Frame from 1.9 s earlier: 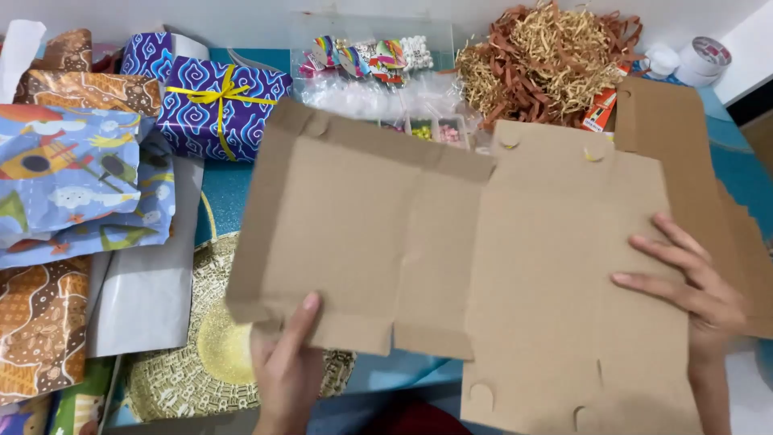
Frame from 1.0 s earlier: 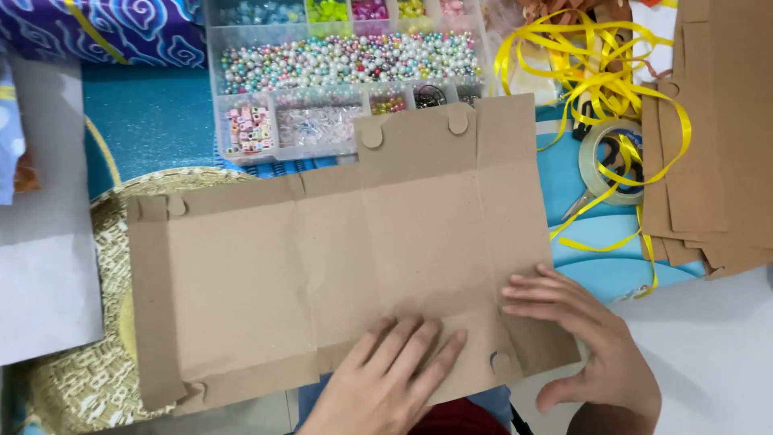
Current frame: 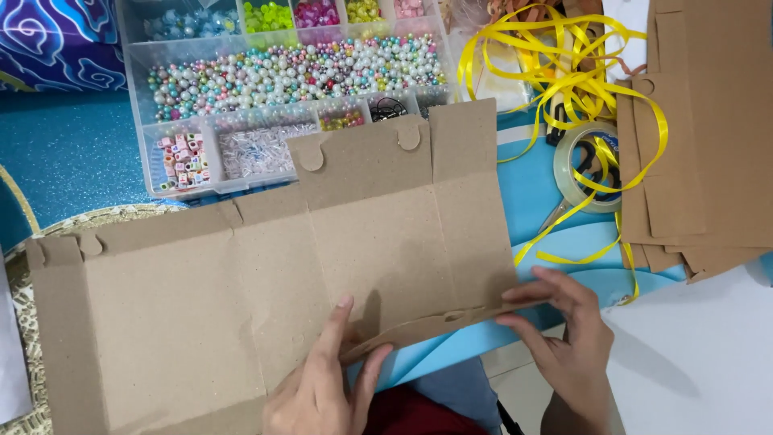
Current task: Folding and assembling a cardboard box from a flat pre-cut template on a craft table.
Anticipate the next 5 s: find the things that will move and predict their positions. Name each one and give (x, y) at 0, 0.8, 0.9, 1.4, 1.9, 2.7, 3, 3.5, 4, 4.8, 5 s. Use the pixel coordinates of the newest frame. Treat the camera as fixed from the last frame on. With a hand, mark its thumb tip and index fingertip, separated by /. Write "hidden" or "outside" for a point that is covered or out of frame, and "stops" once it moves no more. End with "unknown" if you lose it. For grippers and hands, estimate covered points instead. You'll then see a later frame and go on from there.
brown cardboard box template: (284, 290) (287, 299) (284, 299) (281, 306) (283, 299) (280, 299) (283, 301) (284, 300) (284, 300) (295, 303) (296, 306)
left hand: (391, 339)/(339, 307) (484, 374)/(466, 311) (482, 371)/(461, 308) (453, 354)/(460, 307) (454, 354)/(463, 303) (468, 357)/(461, 304) (465, 356)/(462, 304) (459, 355)/(462, 305) (458, 354)/(461, 307) (452, 375)/(396, 319) (457, 370)/(449, 306)
right hand: (500, 317)/(540, 270) (482, 284)/(500, 237) (481, 284)/(499, 243) (463, 390)/(496, 327) (462, 393)/(491, 317) (487, 377)/(496, 296) (491, 413)/(485, 315) (467, 381)/(477, 258) outside/(490, 321) (450, 407)/(452, 325) (467, 391)/(458, 327)

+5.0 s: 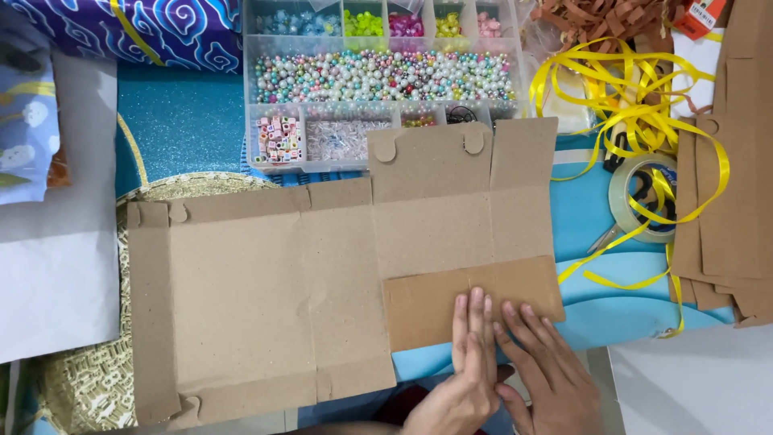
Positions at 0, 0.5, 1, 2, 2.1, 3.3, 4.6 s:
brown cardboard box template: (348, 282) (345, 283) (351, 281) (353, 269) (363, 270) (378, 265) (374, 266)
left hand: (496, 362)/(494, 301) (478, 381)/(418, 314) (488, 351)/(479, 286) (369, 349)/(367, 350) (369, 349)/(373, 349) (436, 387)/(398, 338) (374, 380)/(346, 336)
right hand: (501, 387)/(496, 326) (512, 371)/(496, 323) (512, 368)/(499, 322) (424, 352)/(409, 334) (419, 354)/(409, 337) (411, 328)/(421, 319) (408, 329)/(414, 321)

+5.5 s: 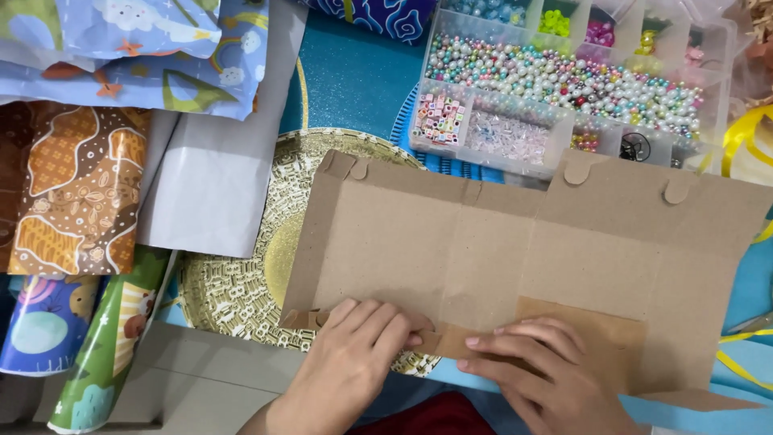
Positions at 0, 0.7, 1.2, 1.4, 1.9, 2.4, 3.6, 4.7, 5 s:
left hand: (415, 330)/(409, 340) (447, 392)/(424, 338) (379, 361)/(349, 313) (432, 392)/(410, 332) (344, 351)/(339, 314) (378, 368)/(373, 322) (312, 298)/(289, 272) (328, 283)/(301, 232) (333, 285)/(315, 230)
right hand: (493, 375)/(463, 361) (490, 363)/(443, 350) (473, 370)/(445, 342) (468, 385)/(447, 340) (458, 369)/(446, 337) (446, 356)/(444, 341) (439, 351)/(446, 339) (447, 364)/(426, 336) (482, 347)/(426, 338)

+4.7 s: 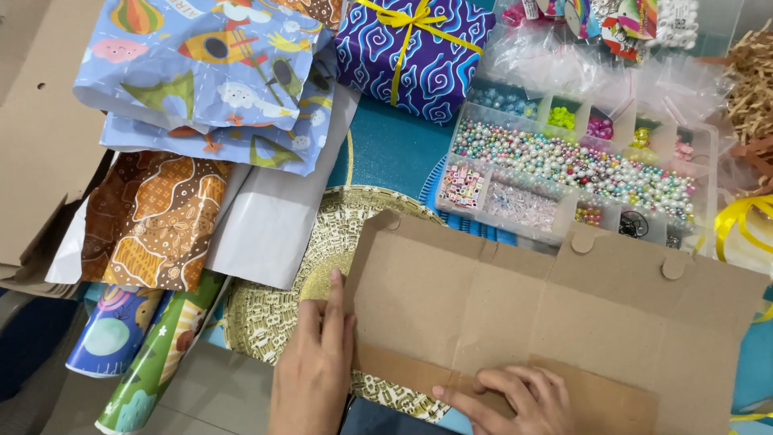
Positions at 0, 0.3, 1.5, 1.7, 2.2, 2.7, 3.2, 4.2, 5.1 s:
brown cardboard box template: (507, 324) (510, 324) (510, 328) (505, 325) (503, 326) (502, 324) (500, 328) (519, 346) (522, 344)
left hand: (354, 323)/(337, 273) (358, 325)/(349, 273) (454, 326)/(421, 237) (440, 329)/(403, 241) outside/(356, 329) (424, 377)/(385, 264) (431, 335)/(387, 233) (373, 243)/(366, 234) (366, 290)/(377, 242)
right hand: (459, 415)/(439, 384) (493, 400)/(440, 385) (489, 405)/(438, 384) (489, 403)/(438, 386) (484, 415)/(441, 393) (491, 414)/(441, 396) (482, 417)/(439, 402) (497, 419)/(452, 413) (494, 428)/(453, 412)

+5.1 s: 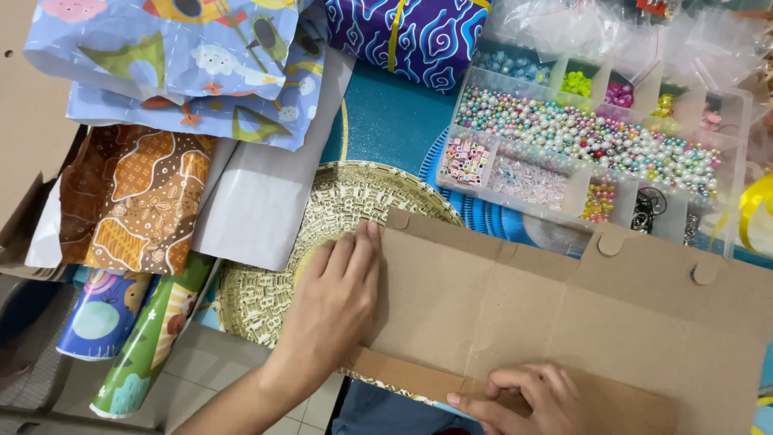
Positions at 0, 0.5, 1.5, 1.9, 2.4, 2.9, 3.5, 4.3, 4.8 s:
brown cardboard box template: (525, 326) (523, 325) (526, 332) (525, 329) (524, 331) (525, 330) (526, 345) (532, 350) (513, 348)
left hand: (362, 271)/(373, 221) (383, 274)/(372, 241) (493, 343)/(491, 263) (516, 359)/(497, 258) (511, 347)/(469, 248) (508, 327)/(470, 271) (513, 345)/(540, 293) (579, 427)/(585, 357) outside/(613, 415)
right hand: (494, 407)/(452, 392) (497, 408)/(453, 388) (493, 409)/(450, 394) (476, 403)/(450, 392) (489, 405)/(451, 397) (496, 404)/(450, 395) (478, 416)/(457, 405) (494, 430)/(501, 419) outside

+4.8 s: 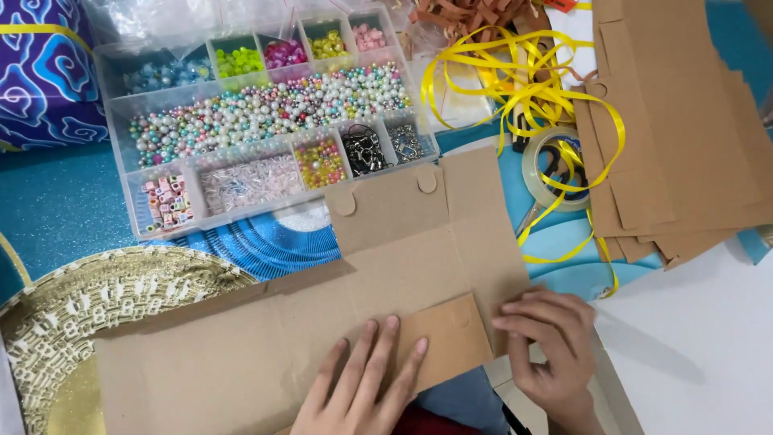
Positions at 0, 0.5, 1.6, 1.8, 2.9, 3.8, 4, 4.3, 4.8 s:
brown cardboard box template: (326, 338) (307, 348) (303, 346) (303, 345) (298, 343) (301, 343) (296, 339) (302, 341) (312, 350)
left hand: (413, 379)/(422, 336) (468, 383)/(428, 299) (466, 381)/(427, 300) (466, 382)/(428, 300) (463, 373)/(426, 295) (465, 377)/(427, 297) (462, 380)/(426, 295) (465, 376)/(427, 295) (463, 378)/(429, 315)
right hand: (512, 324)/(496, 325) (472, 352)/(456, 315) (499, 315)/(474, 286) (448, 211)/(446, 149) (461, 274)/(433, 231) (406, 195)/(380, 161) (415, 201)/(394, 180) (426, 226)/(427, 214) (413, 285)/(405, 277)

